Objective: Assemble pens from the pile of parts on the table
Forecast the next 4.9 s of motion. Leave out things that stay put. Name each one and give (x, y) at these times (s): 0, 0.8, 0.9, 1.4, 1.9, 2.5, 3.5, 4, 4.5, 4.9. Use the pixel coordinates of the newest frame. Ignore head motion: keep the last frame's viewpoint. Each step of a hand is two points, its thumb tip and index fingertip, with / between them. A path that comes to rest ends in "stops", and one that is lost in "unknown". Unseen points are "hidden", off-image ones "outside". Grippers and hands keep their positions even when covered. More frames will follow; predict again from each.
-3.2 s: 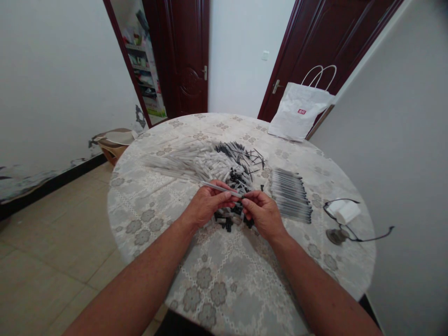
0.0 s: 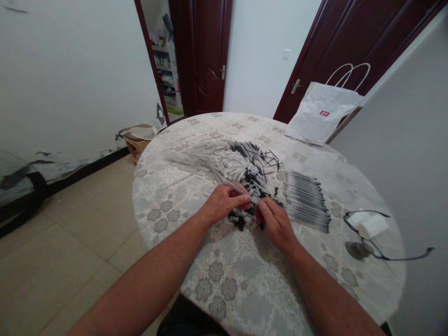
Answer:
translucent gray pen: (242, 192) (257, 186) (257, 185) (258, 186) (255, 184) (253, 188) (254, 188) (247, 188) (246, 189) (244, 191)
left hand: (253, 199)/(247, 198) (225, 192)/(228, 190) (231, 196)/(235, 193) (243, 202)/(245, 199) (237, 183)/(237, 181) (229, 192)/(233, 186) (225, 174)/(225, 172) (228, 177)/(229, 176) stops
right hand: (260, 204)/(257, 216) (267, 201)/(265, 196) (268, 200)/(266, 196) (268, 200)/(264, 196) (268, 201)/(264, 196) (265, 202)/(262, 197) (266, 202)/(262, 197) (263, 203)/(259, 199) (262, 204)/(258, 199) (256, 206)/(252, 198)

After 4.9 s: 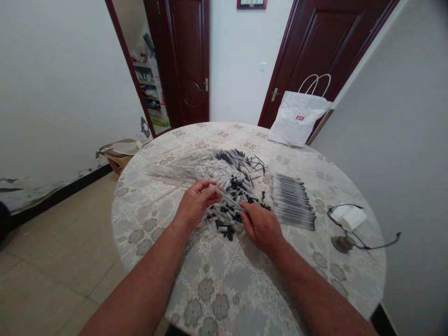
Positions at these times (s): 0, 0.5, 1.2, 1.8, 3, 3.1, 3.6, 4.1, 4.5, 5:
translucent gray pen: (230, 200) (229, 200) (232, 200) (286, 196) hidden hidden hidden hidden hidden hidden
left hand: (216, 187)/(216, 184) (217, 185)/(218, 185) (220, 187)/(221, 187) (220, 192)/(220, 192) (191, 194)/(198, 186) (192, 195)/(200, 186) (201, 196)/(208, 191) (206, 192)/(203, 190) (197, 192)/(194, 184) (195, 192)/(191, 185)
right hand: (243, 214)/(239, 206) (242, 214)/(235, 206) (243, 205)/(239, 214) (280, 199)/(276, 198) (251, 208)/(249, 208) (251, 209)/(250, 208) (252, 208)/(250, 207) (272, 196)/(270, 193) (258, 190)/(258, 190) (246, 188)/(252, 189)

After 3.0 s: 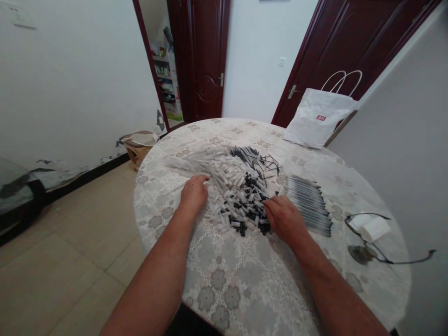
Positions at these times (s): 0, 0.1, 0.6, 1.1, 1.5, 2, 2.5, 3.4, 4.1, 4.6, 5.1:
clear pen barrel: hidden hidden hidden hidden hidden hidden hidden (212, 171) (223, 180) stops
thin black ink refill: hidden hidden hidden hidden hidden hidden (264, 176) (260, 193) (262, 198) (262, 196) (267, 187)
left hand: (206, 187)/(212, 180) (207, 188)/(214, 180) (215, 190)/(221, 186) (220, 186)/(216, 184) (211, 186)/(208, 178) (209, 185)/(206, 178) (208, 185)/(205, 179) (213, 182)/(217, 177) (229, 180)/(225, 180) stops
right hand: (265, 206)/(263, 206) (265, 207)/(263, 206) (266, 207)/(264, 205) (287, 196)/(285, 193) (271, 189)/(271, 189) (259, 186)/(265, 188) (254, 187)/(254, 189) (268, 204)/(270, 213) (272, 206)/(271, 209) (271, 205)/(270, 208) (290, 190)/(283, 193)

